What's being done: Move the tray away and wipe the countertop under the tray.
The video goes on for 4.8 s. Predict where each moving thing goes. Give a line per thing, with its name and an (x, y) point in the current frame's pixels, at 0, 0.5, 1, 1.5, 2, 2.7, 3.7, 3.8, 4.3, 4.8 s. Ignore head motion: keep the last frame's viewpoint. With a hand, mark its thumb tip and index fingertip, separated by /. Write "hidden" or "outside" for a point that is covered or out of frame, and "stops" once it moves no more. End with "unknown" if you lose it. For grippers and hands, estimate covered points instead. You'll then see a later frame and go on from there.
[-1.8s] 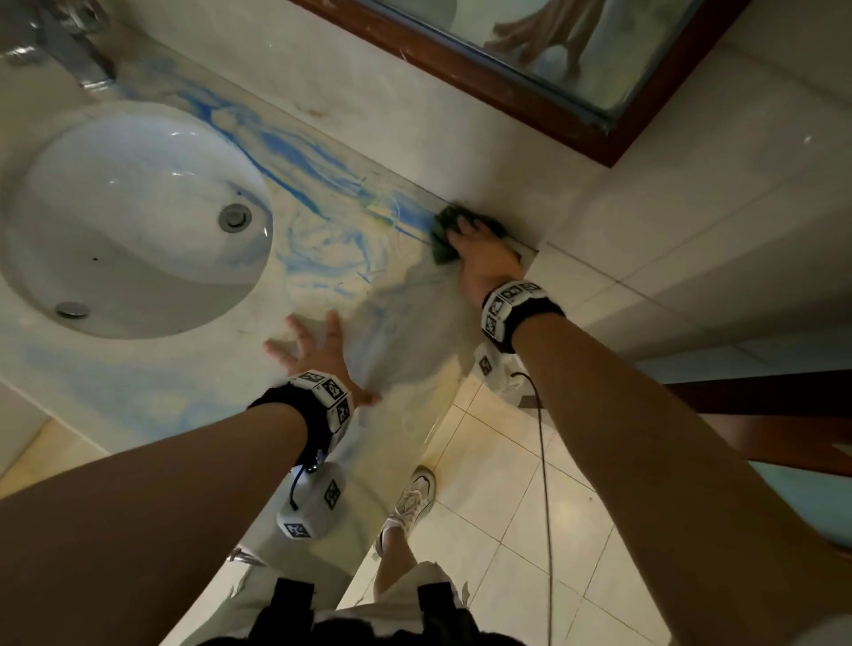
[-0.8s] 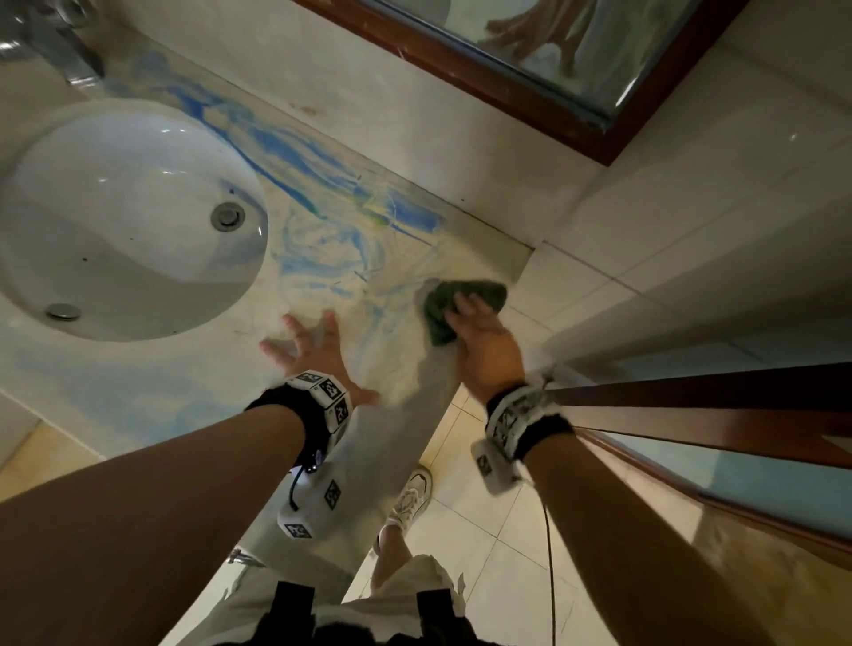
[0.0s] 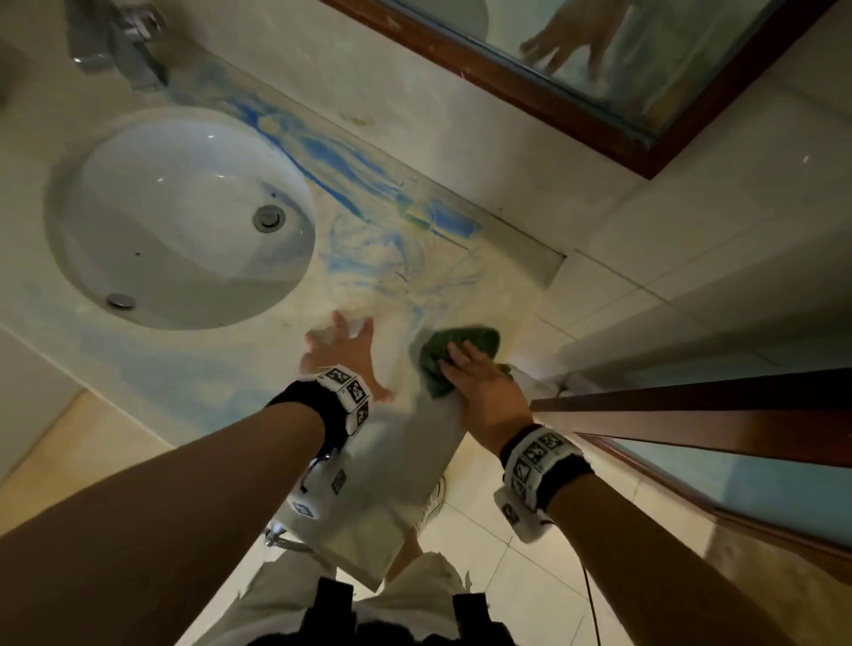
dark green cloth: (455, 356) (468, 280) (465, 273) (392, 353) (412, 327) (382, 330) (366, 305) (341, 270) (378, 314) (362, 274)
left hand: (399, 397)/(368, 315) (327, 415)/(299, 320) (328, 413)/(302, 318) (329, 411)/(300, 317) (328, 411)/(301, 319) (329, 411)/(300, 317) (326, 410)/(300, 315) (325, 412)/(301, 316) (342, 378)/(253, 326) (345, 339)/(240, 331)
right hand: (462, 388)/(440, 357) (458, 309)/(451, 277) (462, 303)/(452, 269) (392, 386)/(375, 353) (408, 361)/(400, 323) (376, 371)/(369, 330) (369, 348)/(351, 306) (350, 303)/(327, 275) (399, 339)/(362, 320) (384, 305)/(352, 283)

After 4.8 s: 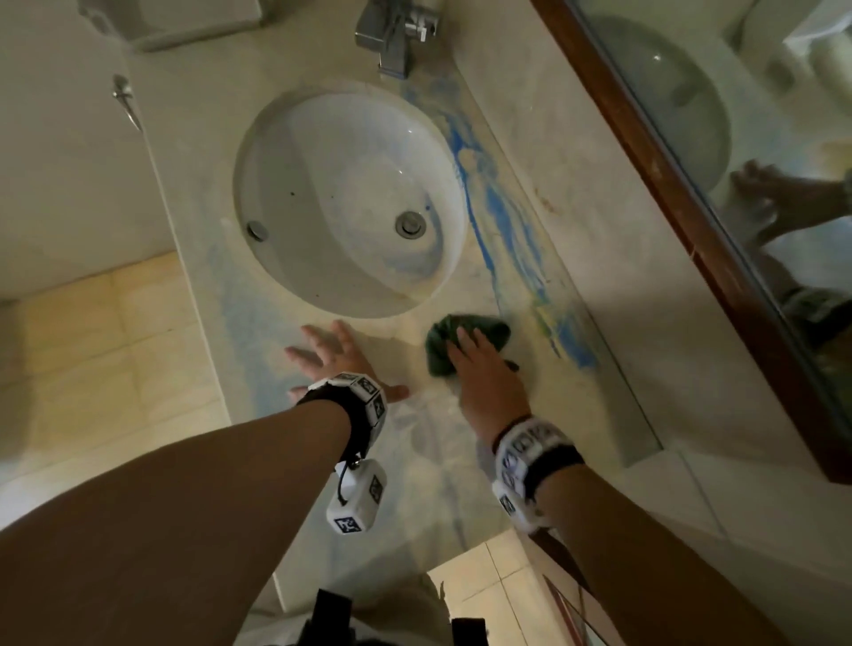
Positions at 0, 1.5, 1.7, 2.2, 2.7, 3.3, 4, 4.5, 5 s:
dark green cloth: (463, 340) (475, 351) (459, 354) (514, 395) (510, 334) (552, 308) (559, 309) (604, 401) (562, 319)
left hand: (413, 389)/(332, 322) (438, 388)/(354, 327) (439, 391)/(355, 327) (436, 389)/(354, 328) (437, 389)/(353, 327) (471, 388)/(379, 333) (469, 390)/(380, 331) (473, 391)/(380, 330) (475, 392)/(382, 329)
right hand: (465, 380)/(450, 340) (480, 393)/(460, 356) (468, 397)/(442, 364) (520, 448)/(498, 408) (505, 369)/(493, 336) (556, 333)/(538, 302) (562, 340)/(547, 304) (591, 444)/(588, 403) (559, 353)/(549, 310)

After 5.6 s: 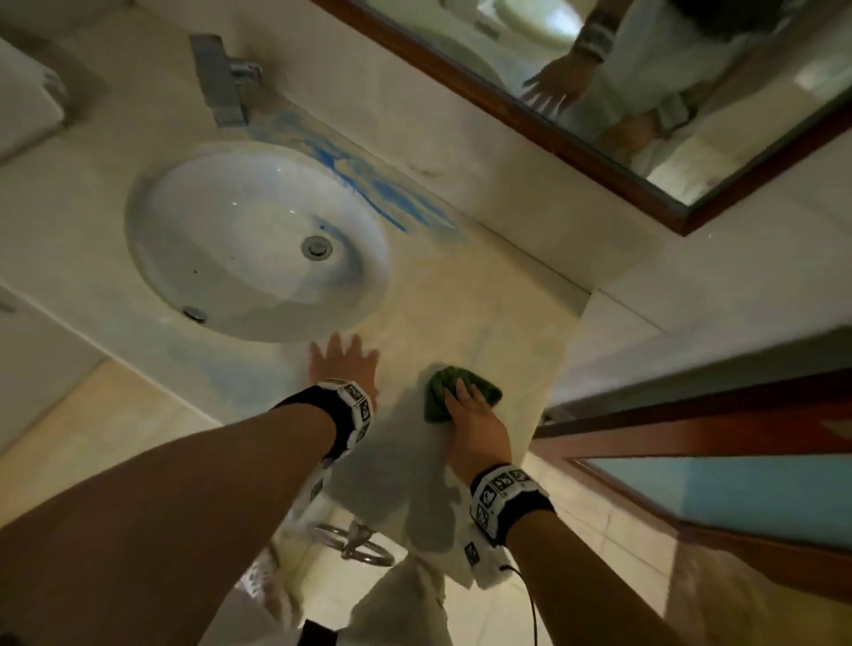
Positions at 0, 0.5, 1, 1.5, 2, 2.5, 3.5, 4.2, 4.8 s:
dark green cloth: (459, 392) (441, 377) (409, 279) (403, 271) (363, 174) (405, 218) (399, 183) (418, 192) (480, 239)
left hand: (376, 384)/(374, 344) (354, 355)/(359, 349) (292, 230)/(302, 216) (195, 163)/(200, 126) (207, 158)/(201, 127) (203, 152)/(201, 127) (233, 165)/(224, 138) stops
right hand: (457, 420)/(443, 384) (428, 406)/(430, 364) (389, 299)/(399, 269) (381, 280)/(401, 262) (344, 195)/(355, 165) (385, 228)/(400, 210) (380, 201)/(389, 175) (401, 206)/(409, 181) (458, 247)/(477, 232)

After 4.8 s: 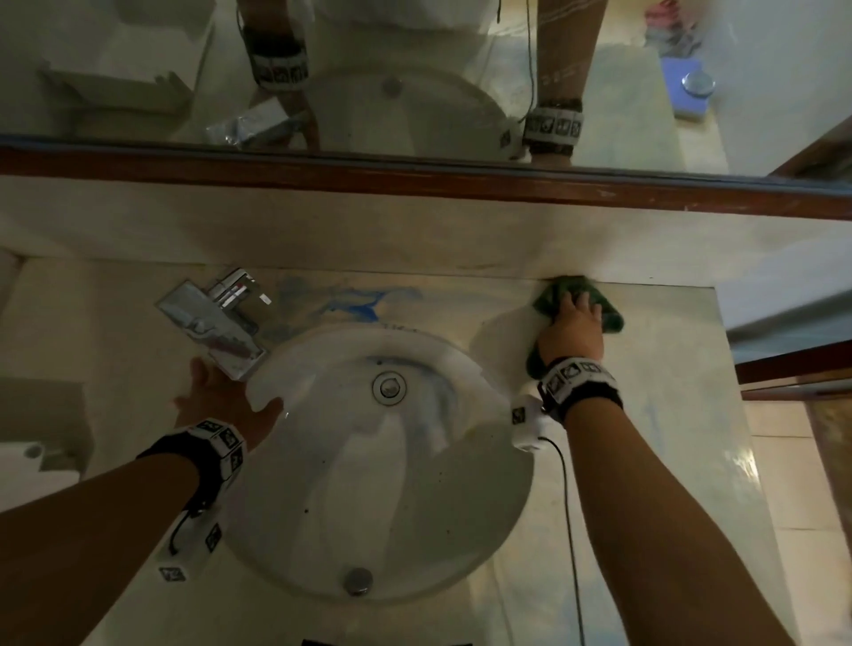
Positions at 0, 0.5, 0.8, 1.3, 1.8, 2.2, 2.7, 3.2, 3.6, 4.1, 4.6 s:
dark green cloth: (576, 304) (474, 300) (607, 311) (453, 295) (494, 294) (419, 294) (383, 290) (450, 304) (309, 297) (402, 295) (275, 281)
left hand: (281, 396)/(247, 363) (283, 395)/(250, 353) (283, 399)/(251, 351) (281, 395)/(249, 356) (285, 393)/(244, 360) (271, 398)/(234, 349) (249, 418)/(228, 364) (243, 431)/(227, 370) stops
right hand: (560, 327)/(563, 293) (467, 335)/(459, 293) (590, 332)/(601, 297) (445, 327)/(439, 287) (478, 322)/(484, 280) (410, 327)/(401, 289) (378, 323)/(366, 283) (444, 335)/(436, 297) (313, 328)/(289, 293) (401, 325)/(387, 293) (268, 314)/(253, 295)

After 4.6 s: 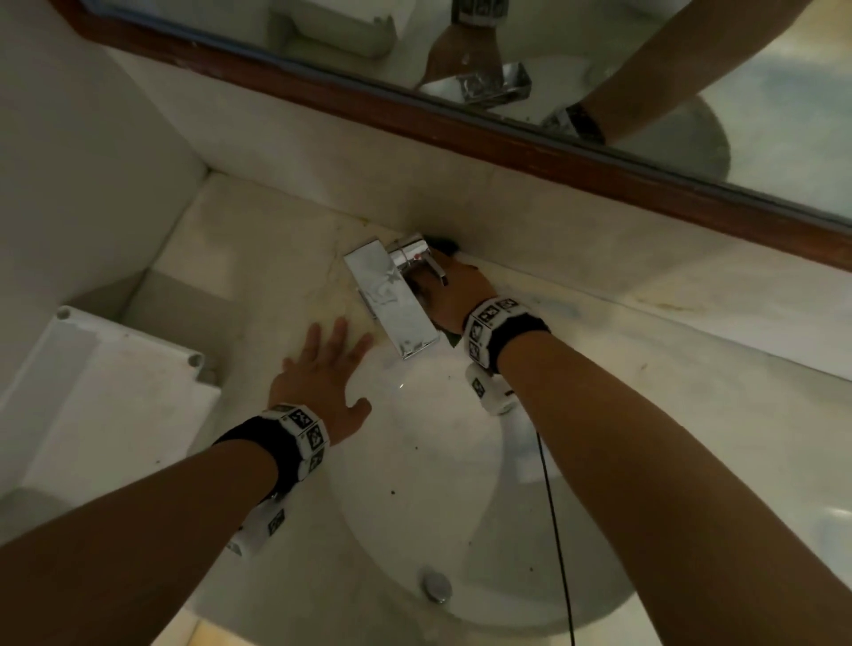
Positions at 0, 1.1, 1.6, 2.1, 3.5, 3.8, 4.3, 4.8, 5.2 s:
dark green cloth: (434, 257) (490, 282) (416, 242) (401, 244) (326, 276) (340, 244) (321, 328) (332, 302) (353, 343)
left hand: (372, 399)/(367, 332) (372, 399)/(369, 332) (344, 367)/(359, 326) (346, 264)/(389, 228) (329, 322)/(337, 272) (333, 293)/(348, 234) (328, 367)/(328, 318) (330, 331)/(328, 281) (344, 371)/(355, 329)
right hand: (419, 289)/(407, 265) (495, 315)/(472, 278) (419, 279)/(423, 256) (482, 323)/(497, 267) (445, 331)/(490, 278) (448, 322)/(492, 276) (447, 341)/(489, 275) (462, 347)/(486, 274) (541, 387)/(554, 313)

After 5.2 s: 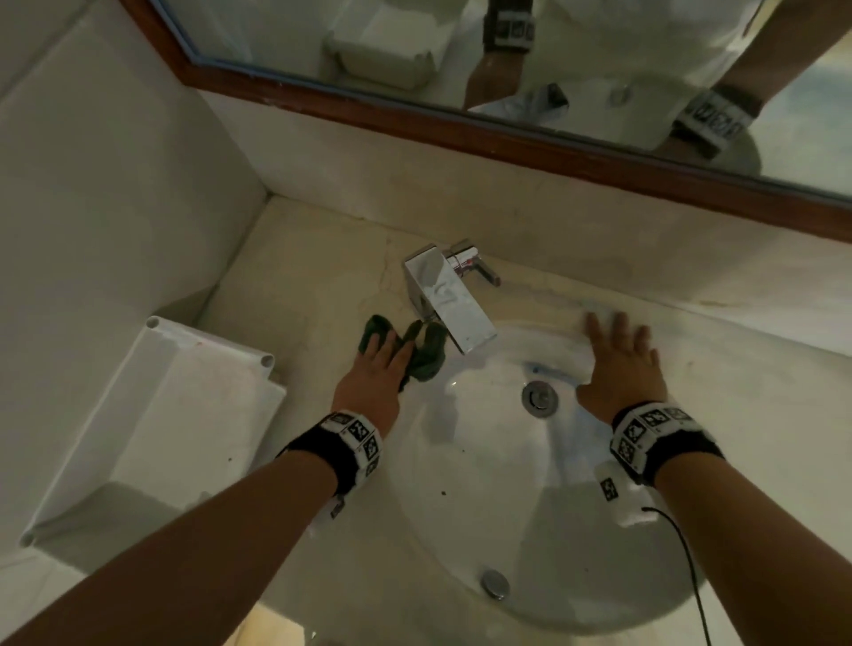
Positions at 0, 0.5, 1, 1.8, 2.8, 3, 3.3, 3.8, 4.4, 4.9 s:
dark green cloth: (405, 348) (444, 348) (495, 322) (410, 372) (364, 374) (347, 333) (340, 373) (323, 326) (347, 492) (502, 520)
left hand: (397, 373)/(406, 334) (431, 383)/(440, 336) (479, 337)/(498, 289) (388, 383)/(394, 332) (344, 468)/(337, 419) (346, 497)/(339, 438) (333, 515)/(311, 450) (332, 513)/(312, 447) (325, 527)/(286, 451) (345, 514)/(340, 452)
right hand: (587, 386)/(597, 314) (558, 374)/(595, 311) (554, 373)/(595, 312) (563, 382)/(597, 313) (383, 431)/(361, 386) (345, 384)/(339, 346) (346, 435)/(347, 399) (313, 378)/(312, 343) (383, 561)/(373, 545) (515, 517)/(499, 502)

